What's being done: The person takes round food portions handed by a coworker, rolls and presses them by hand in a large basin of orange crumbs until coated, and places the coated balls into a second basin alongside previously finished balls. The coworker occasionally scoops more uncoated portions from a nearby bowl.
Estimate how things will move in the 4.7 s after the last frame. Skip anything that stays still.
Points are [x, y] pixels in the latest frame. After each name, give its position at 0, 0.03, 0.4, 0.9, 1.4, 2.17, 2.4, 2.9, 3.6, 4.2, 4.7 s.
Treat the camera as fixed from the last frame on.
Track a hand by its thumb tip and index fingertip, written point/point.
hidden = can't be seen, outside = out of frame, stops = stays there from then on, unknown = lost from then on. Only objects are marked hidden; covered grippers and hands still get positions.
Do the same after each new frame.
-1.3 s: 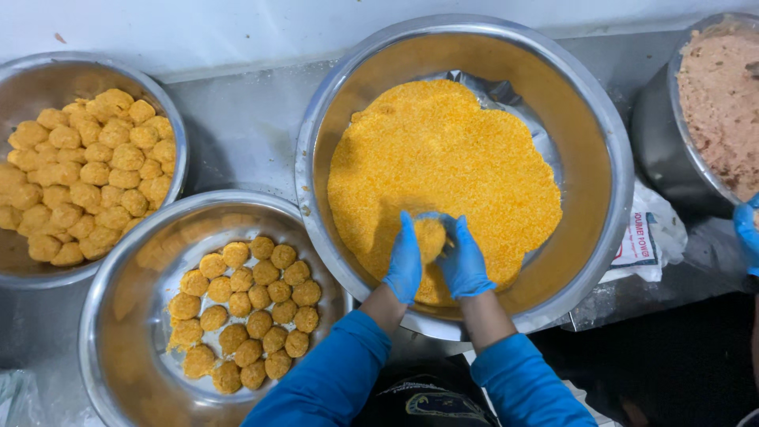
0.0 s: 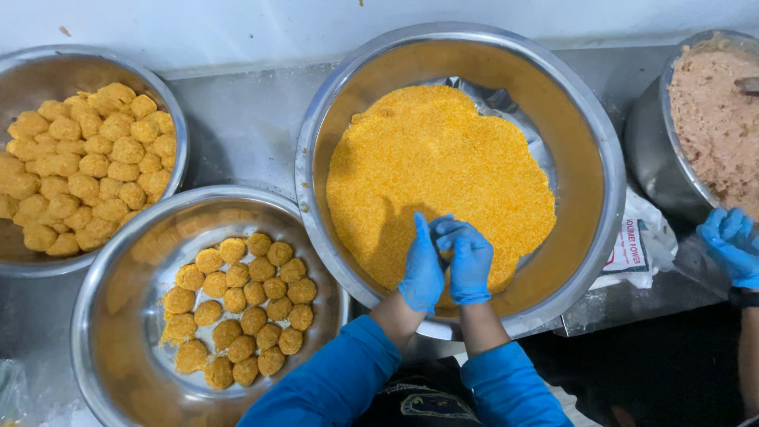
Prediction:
crumb-coated food ball: hidden hidden [455, 250] [461, 253] [461, 254] [454, 234] [360, 245] [190, 330] [209, 327] stops
left hand: [418, 219]/[448, 218] [420, 218]/[449, 219] [429, 220]/[449, 213] [429, 221]/[458, 218] [429, 223]/[459, 219] [439, 206]/[461, 215] [349, 214]/[375, 228] [179, 302]/[195, 308] [184, 337]/[181, 324] [232, 360]/[227, 343] [231, 357]/[236, 343]
right hand: [472, 233]/[447, 238] [472, 233]/[450, 235] [490, 230]/[458, 232] [500, 236]/[468, 226] [492, 228]/[462, 234] [465, 239]/[460, 227] [462, 243]/[453, 240] [442, 256]/[436, 251] stops

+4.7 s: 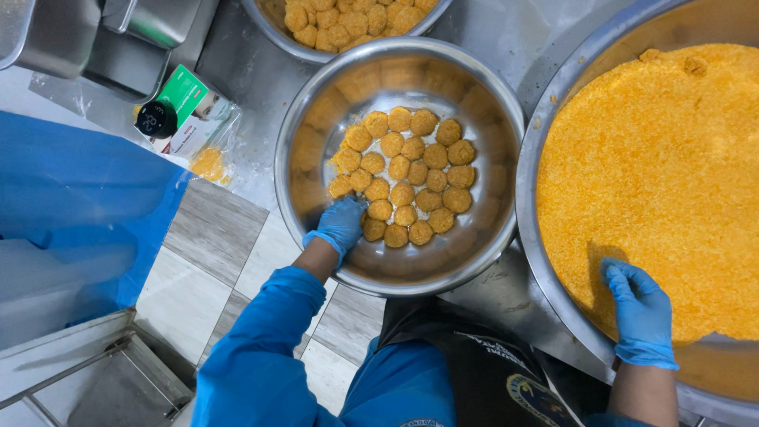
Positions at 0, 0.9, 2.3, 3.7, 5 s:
crumb-covered food portion: hidden hidden hidden [587, 277] [620, 268]
left hand: [358, 215]/[366, 207] [346, 200]/[336, 178] [338, 199]/[336, 181] [606, 260]/[606, 238] [625, 258]/[629, 255]
right hand: [611, 273]/[610, 265] [606, 275]/[604, 266] [601, 277]/[599, 269] [571, 285]/[597, 266] [610, 258]/[614, 251]

